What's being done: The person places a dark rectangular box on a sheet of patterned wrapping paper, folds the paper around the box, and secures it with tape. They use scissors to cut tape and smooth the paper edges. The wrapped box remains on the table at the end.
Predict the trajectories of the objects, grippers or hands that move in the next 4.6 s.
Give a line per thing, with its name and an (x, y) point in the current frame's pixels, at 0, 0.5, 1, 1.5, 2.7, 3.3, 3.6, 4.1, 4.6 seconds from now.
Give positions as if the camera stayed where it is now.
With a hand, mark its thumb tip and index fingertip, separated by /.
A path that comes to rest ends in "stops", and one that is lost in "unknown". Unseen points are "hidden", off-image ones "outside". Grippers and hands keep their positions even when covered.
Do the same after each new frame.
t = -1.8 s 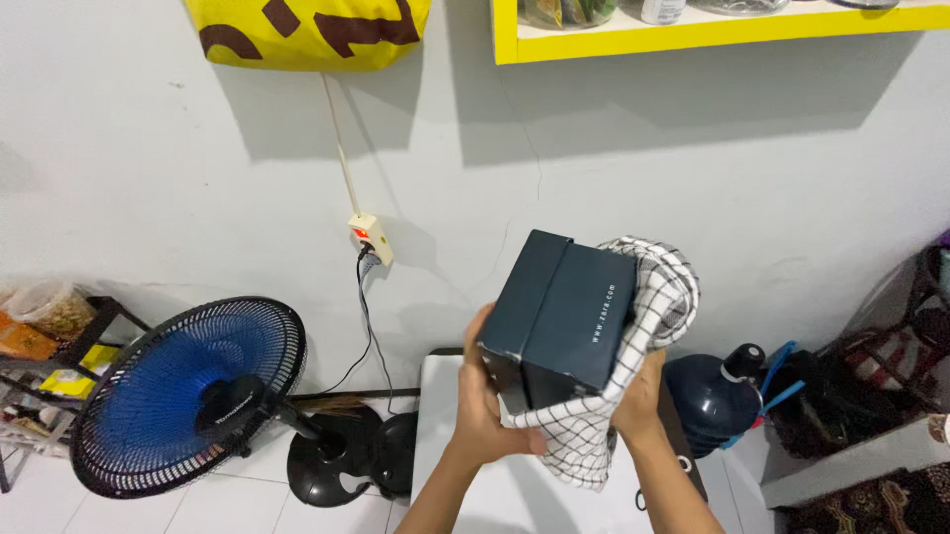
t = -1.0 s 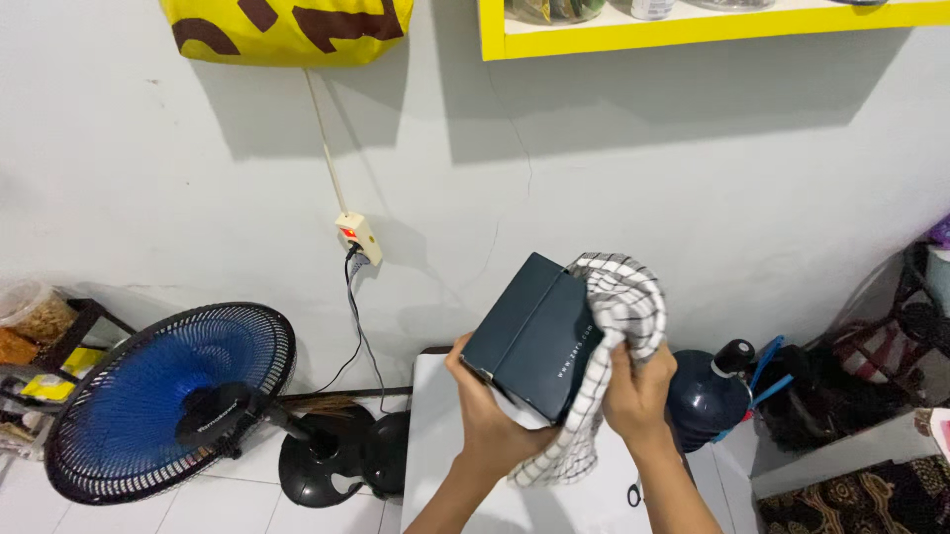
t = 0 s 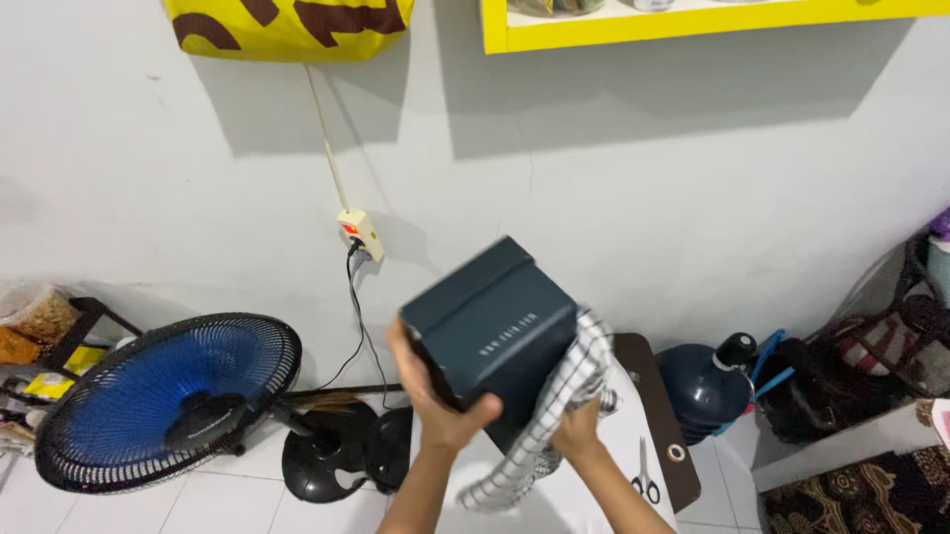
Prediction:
dark rectangular box: (493, 338) (445, 324) (433, 321) (491, 371) (532, 388) (532, 386) (530, 383) (530, 383) (533, 390)
checkered cloth: (561, 400) (574, 419) (535, 445) (688, 294) (605, 299) stops
patterned wrapping paper sheet: (549, 490) (549, 490) (549, 490) (549, 490) (549, 490) (549, 490) (549, 490) (549, 490) (527, 352)
left hand: (499, 400)/(413, 309) (394, 381)/(400, 322) (392, 355)/(386, 314) (432, 365)/(435, 359) (490, 403)/(485, 413) (492, 404)/(487, 423) (475, 387)/(461, 412) (500, 339)/(496, 327) (510, 366)/(506, 357)
right hand: (550, 386)/(553, 364) (555, 396)/(551, 371) (550, 401)/(541, 385) (686, 299)/(686, 293) (577, 377)/(585, 369) (578, 384)/(588, 368) (584, 350)/(589, 339) (597, 336)/(593, 322) (621, 326)/(614, 317)

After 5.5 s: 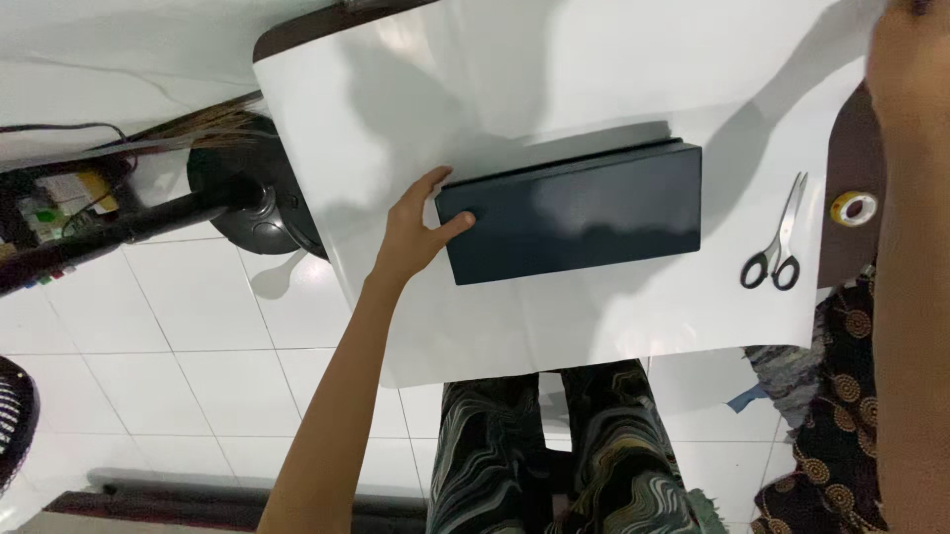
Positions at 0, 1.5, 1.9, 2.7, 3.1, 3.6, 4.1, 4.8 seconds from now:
dark rectangular box: (573, 212) (531, 234) (534, 240) (621, 234) (621, 234) (621, 234) (621, 234) (580, 223)
patterned wrapping paper sheet: hidden (519, 173) (533, 174) (569, 185) (576, 177) (562, 176) (585, 178) (585, 178)
left hand: (474, 221)/(446, 171) (343, 246)/(306, 232) (328, 263)/(344, 266) (335, 274)/(342, 277) (311, 280)/(311, 286) (326, 284)/(322, 285) (366, 273)/(323, 258) (507, 299)/(470, 234)

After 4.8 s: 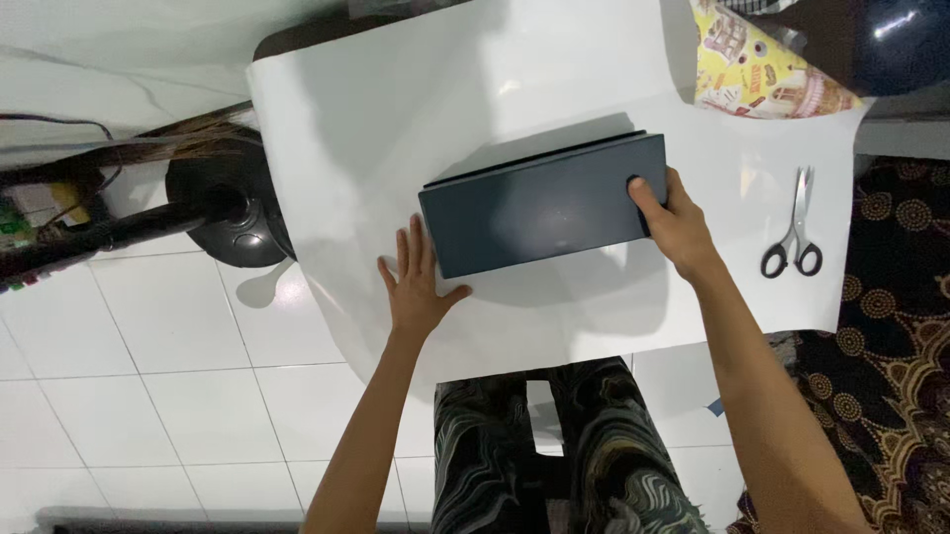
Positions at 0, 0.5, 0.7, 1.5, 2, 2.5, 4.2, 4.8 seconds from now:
dark rectangular box: (543, 205) (547, 205) (552, 207) (540, 202) (500, 91) stops
patterned wrapping paper sheet: (542, 141) (542, 141) (542, 141) (542, 141) (542, 141) (476, 86) (485, 158) (472, 156)
left hand: (471, 295)/(430, 226) (440, 251)/(413, 204) (461, 246)/(421, 204) (447, 240)/(414, 196) (327, 112)/(324, 58) (270, 80)/(256, 35) (160, 59)/(196, 58) (108, 30)/(141, 29)
right hand: (635, 181)/(646, 171) (639, 180)/(650, 167) (641, 181)/(652, 168) (640, 168)/(664, 144) (669, 48)/outside (777, 45)/(761, 47) (801, 55)/(789, 42) (800, 62)/(789, 51)

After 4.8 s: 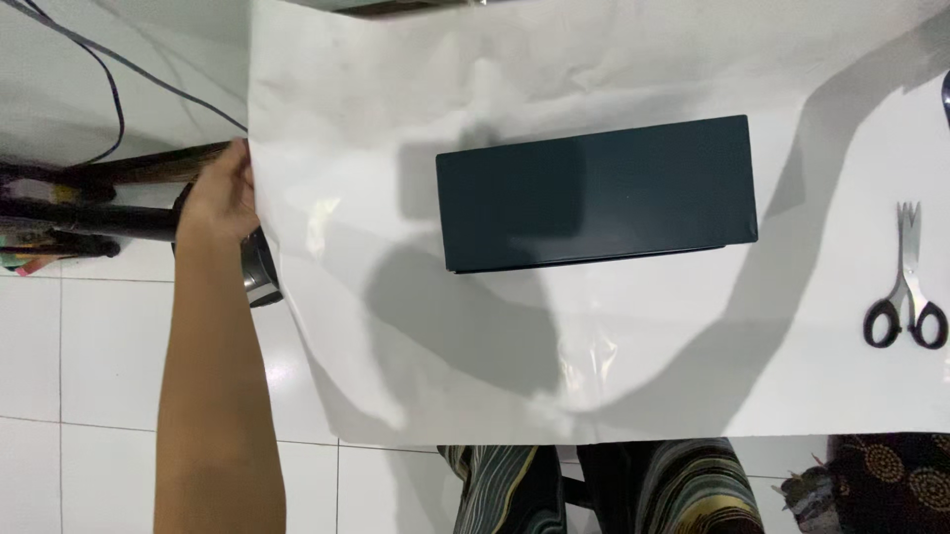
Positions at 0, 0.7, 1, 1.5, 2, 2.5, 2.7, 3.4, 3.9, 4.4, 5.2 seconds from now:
patterned wrapping paper sheet: (594, 282) (606, 278) (623, 268) (616, 274) (604, 252) (612, 252) (614, 243) (612, 264) (584, 267) stops
left hand: (236, 135)/(263, 135) (253, 155)/(255, 150) (291, 185)/(273, 166) (315, 231)/(304, 254) (263, 202)/(208, 176) (511, 172)/(583, 123) (494, 196)/(561, 149) (546, 244)/(560, 174) (543, 241)/(560, 175) (542, 241)/(565, 182) (550, 238)/(571, 180)
right hand: (919, 201)/(904, 189) (926, 199)/(913, 191) (927, 192)/(914, 185) (938, 180)/(924, 175) (943, 166)/(930, 161) (935, 160)/(913, 149) (936, 166)/(911, 157) (645, 203)/(661, 145) (563, 245)/(583, 158) (563, 241)/(580, 166) (568, 240)/(584, 168)

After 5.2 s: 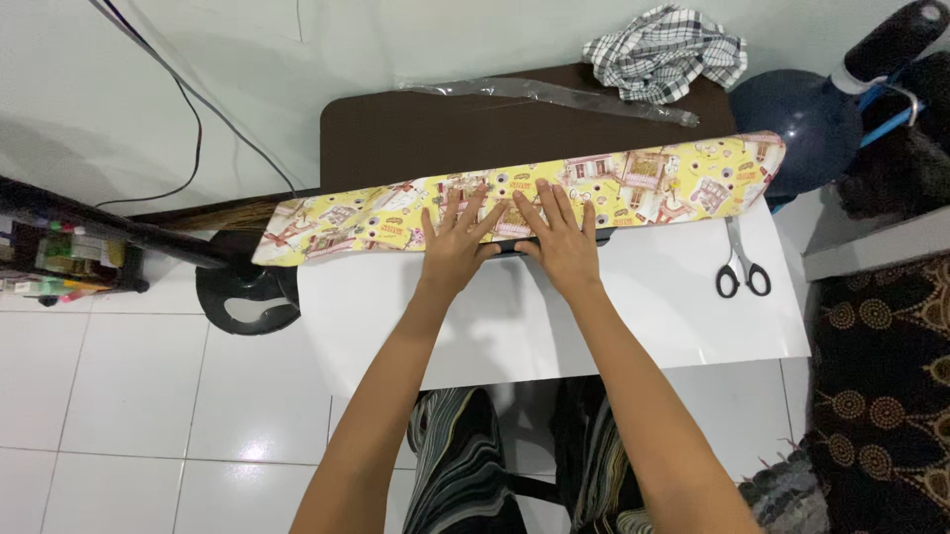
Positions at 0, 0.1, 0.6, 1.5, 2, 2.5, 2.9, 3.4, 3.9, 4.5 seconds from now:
patterned wrapping paper sheet: (522, 270) (524, 267) (531, 271) (528, 271) (524, 267) (537, 267) (548, 273) (546, 272) (544, 274) (532, 258)
left hand: (500, 251)/(508, 202) (502, 257)/(503, 208) (315, 216)/(289, 209) (293, 207)/(289, 206) (537, 247)/(522, 178) (529, 243)/(517, 177) (521, 245)/(509, 181) (521, 246)/(508, 181) (522, 246)/(509, 181) (499, 236)/(501, 181)
right hand: (513, 250)/(516, 195) (515, 248)/(518, 193) (510, 252)/(513, 198) (518, 250)/(523, 196) (523, 250)/(521, 196) (772, 291)/(817, 281) (722, 277)/(732, 278) (798, 294)/(800, 296) (793, 278)/(791, 285) (750, 217)/(755, 211)

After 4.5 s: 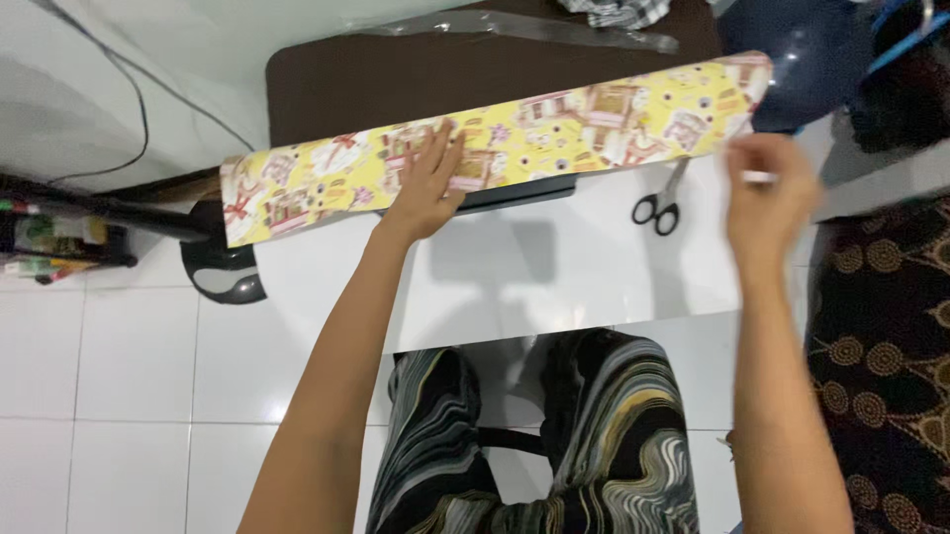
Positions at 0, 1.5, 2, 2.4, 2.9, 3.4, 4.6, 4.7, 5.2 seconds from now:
patterned wrapping paper sheet: (497, 215) (472, 224) (471, 228) (472, 229) (474, 228) (477, 225) stops
piece of clear tape: hidden (464, 204) (462, 188) (462, 187) (469, 183) (486, 190) stops
left hand: (462, 193)/(461, 133) (460, 188)/(459, 155) (468, 193)/(461, 197) (461, 180)/(458, 186) (465, 187)/(465, 181) (468, 201)/(481, 177) stops
right hand: (721, 161)/(726, 155) (467, 203)/(467, 197) (463, 197)/(464, 188) (463, 194)/(472, 188) (477, 186)/(476, 191) (487, 199)/(487, 207) (487, 191)/(488, 206) (487, 192)/(489, 206) (488, 192)/(499, 212)

